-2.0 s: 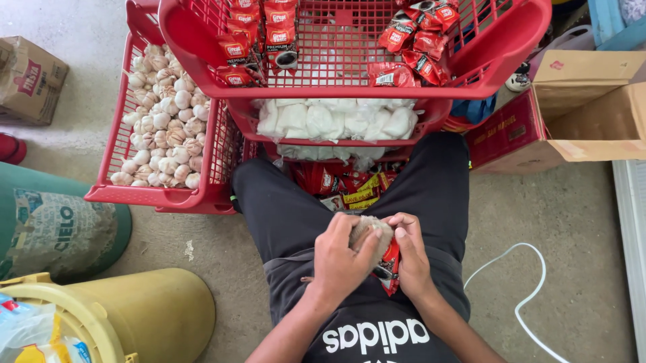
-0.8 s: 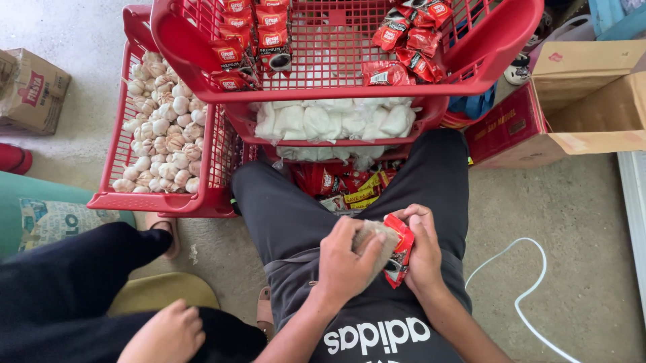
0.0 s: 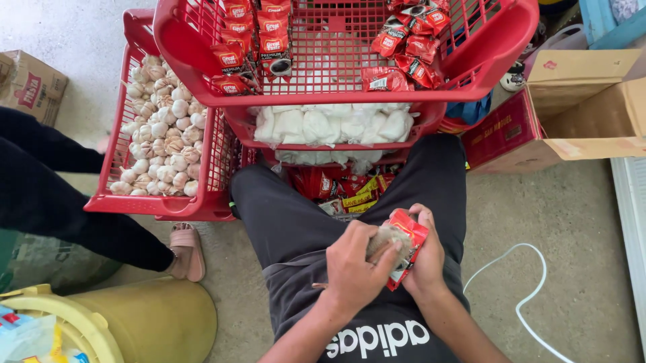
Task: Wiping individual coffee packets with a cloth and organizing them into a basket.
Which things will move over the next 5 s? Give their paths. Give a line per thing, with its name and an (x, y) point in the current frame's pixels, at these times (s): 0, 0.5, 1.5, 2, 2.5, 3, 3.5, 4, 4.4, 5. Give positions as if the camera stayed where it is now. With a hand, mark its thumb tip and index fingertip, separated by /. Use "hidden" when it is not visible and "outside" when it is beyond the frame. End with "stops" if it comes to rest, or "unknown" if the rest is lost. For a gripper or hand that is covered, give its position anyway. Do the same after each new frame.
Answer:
red Great Taste coffee packet: (406, 246) (416, 235) (414, 231) (414, 231) (403, 220) (410, 218) (392, 238) (392, 236) (390, 245) (390, 243)
beige wiping cloth: (388, 245) (386, 255) (378, 257) (374, 266) (369, 260) (378, 255) (368, 224) (369, 235) (345, 232) (351, 237)
left hand: (396, 246)/(382, 235) (395, 257)/(379, 245) (390, 260)/(375, 250) (382, 259)/(379, 244) (375, 254)/(369, 241) (392, 267)/(378, 237) (374, 228)/(361, 208) (373, 244)/(363, 223) (353, 227)/(339, 210) (361, 234)/(353, 219)
right hand: (426, 215)/(413, 213) (445, 206)/(436, 205) (441, 206)/(433, 202) (442, 208)/(433, 203) (429, 206)/(391, 202) (429, 209)/(405, 190) (402, 225)/(377, 216) (403, 221)/(376, 215) (407, 224)/(381, 220) (406, 223)/(378, 221)

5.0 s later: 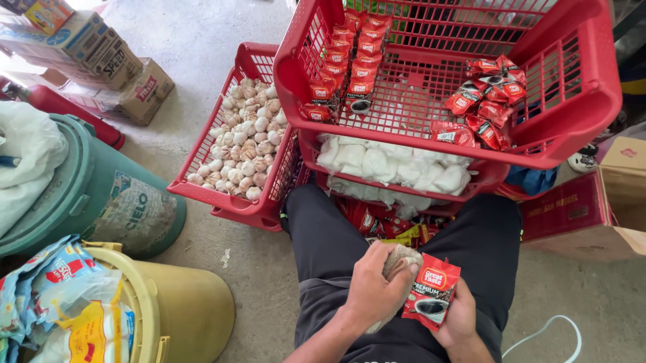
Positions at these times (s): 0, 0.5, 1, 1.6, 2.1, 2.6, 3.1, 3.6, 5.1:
beige wiping cloth: (400, 270) (396, 282) (396, 288) (399, 295) (395, 292) (395, 291) (395, 288) (396, 289) (395, 294)
left hand: (411, 270)/(405, 254) (408, 273)/(402, 260) (407, 276)/(403, 265) (413, 283)/(410, 270) (408, 281)/(405, 266) (409, 275)/(406, 263) (408, 271)/(405, 258) (406, 271)/(406, 258) (409, 275)/(409, 267)

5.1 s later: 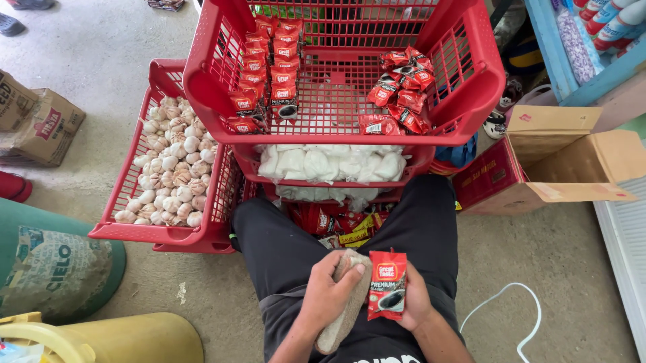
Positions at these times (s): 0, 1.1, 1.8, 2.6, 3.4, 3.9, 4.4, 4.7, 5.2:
beige wiping cloth: (349, 292) (346, 295) (345, 294) (350, 298) (343, 295) (340, 293) (352, 293) (350, 285) (360, 272)
left hand: (359, 271)/(359, 263) (357, 274)/(358, 269) (355, 273)/(357, 266) (360, 277)/(359, 274) (351, 270)/(355, 267) (346, 266)/(350, 263) (364, 275)/(361, 258) (354, 262)/(351, 260) (373, 274)/(363, 258)
right hand: (400, 262)/(373, 263) (396, 260)/(369, 267) (394, 261)/(364, 276) (401, 261)/(376, 266) (396, 263)/(367, 274) (400, 255)/(371, 266) (399, 258)/(374, 260) (394, 256)/(369, 259) (399, 257)/(374, 259)

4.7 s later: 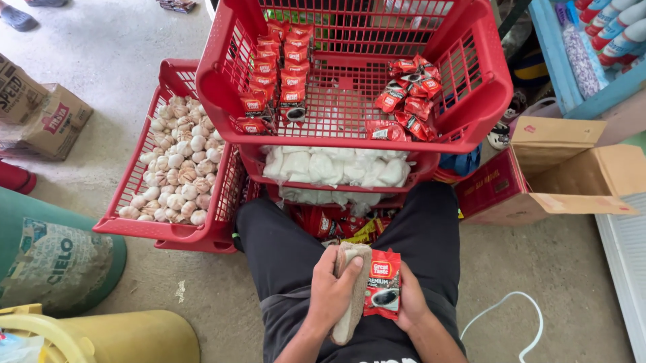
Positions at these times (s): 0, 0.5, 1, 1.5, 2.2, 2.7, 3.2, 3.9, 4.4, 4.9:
red Great Taste coffee packet: (383, 284) (388, 282) (388, 284) (385, 290) (384, 281) (369, 293) (385, 293) (387, 295) (387, 291) (387, 262)
beige wiping cloth: (352, 286) (364, 273) (374, 276) (366, 276) (367, 272) (356, 256) (359, 265) (368, 284) (373, 272) (397, 283)
left hand: (357, 263)/(354, 261) (376, 276)/(366, 260) (378, 284)/(376, 269) (376, 284)/(369, 265) (373, 283)/(366, 259) (362, 263)/(354, 239) (368, 270)/(364, 250) (378, 283)/(372, 263) (382, 275)/(378, 255) (400, 293)/(400, 270)
right hand: (396, 260)/(371, 262) (401, 260)/(376, 262) (397, 264)/(375, 264) (389, 267)/(366, 260) (389, 255)/(361, 247) (375, 267)/(353, 264) (387, 268)/(367, 253) (384, 266)/(368, 255) (395, 259)/(368, 249) (412, 254)/(380, 240)

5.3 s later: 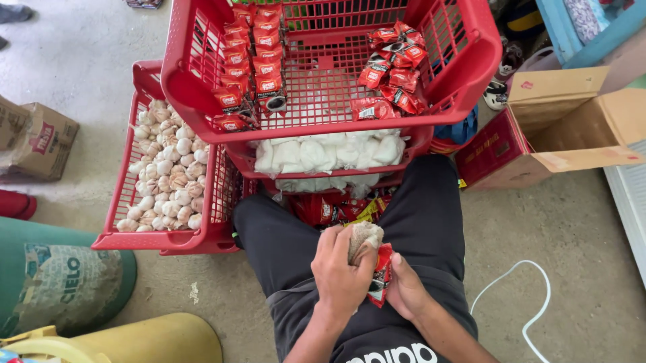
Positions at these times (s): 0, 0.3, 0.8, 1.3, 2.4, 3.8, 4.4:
red Great Taste coffee packet: (381, 272) (386, 247) (386, 245) (382, 271) (385, 267) (399, 248) (400, 246)
beige wiping cloth: (364, 243) (388, 271) (382, 260) (370, 269) (368, 267) (372, 274) (377, 280)
left hand: (369, 246)/(360, 228) (391, 283)/(384, 258) (383, 271)/(377, 249) (376, 278)/(367, 254) (370, 275)/(364, 250) (375, 282)/(370, 262) (380, 291)/(380, 268)
right hand: (397, 254)/(368, 250) (413, 240)/(380, 221) (410, 240)/(371, 229) (385, 254)/(356, 243) (391, 249)/(371, 230) (420, 233)/(404, 209) (423, 232)/(405, 209)

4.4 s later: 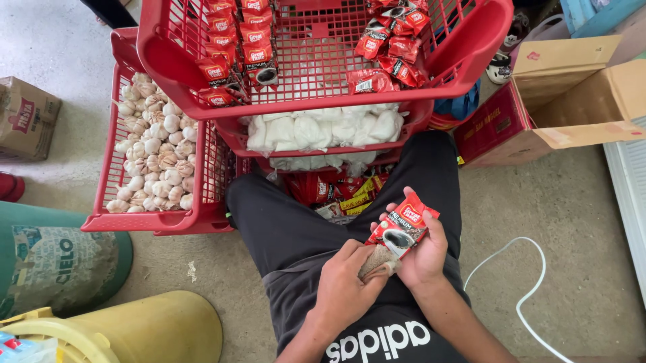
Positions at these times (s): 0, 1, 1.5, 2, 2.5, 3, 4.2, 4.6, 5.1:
red Great Taste coffee packet: (402, 228) (405, 222) (412, 205) (402, 204) (376, 226) (376, 224) (377, 236) (387, 223) (385, 225)
beige wiping cloth: (378, 262) (382, 253) (394, 244) (389, 238) (362, 223) (380, 244) (355, 232) (384, 257) (391, 260)
left hand: (382, 273)/(381, 250) (387, 262)/(386, 241) (401, 255)/(396, 236) (397, 244)/(392, 228) (365, 227)/(363, 209) (381, 254)/(380, 232) (355, 239)/(355, 218) (387, 266)/(385, 245) (394, 271)/(390, 246)
right hand: (425, 213)/(407, 190) (424, 209)/(403, 188) (427, 209)/(390, 202) (417, 210)/(386, 204) (393, 219)/(365, 215) (398, 218)/(369, 211) (396, 225)/(369, 222) (409, 213)/(372, 212) (407, 217)/(369, 217)

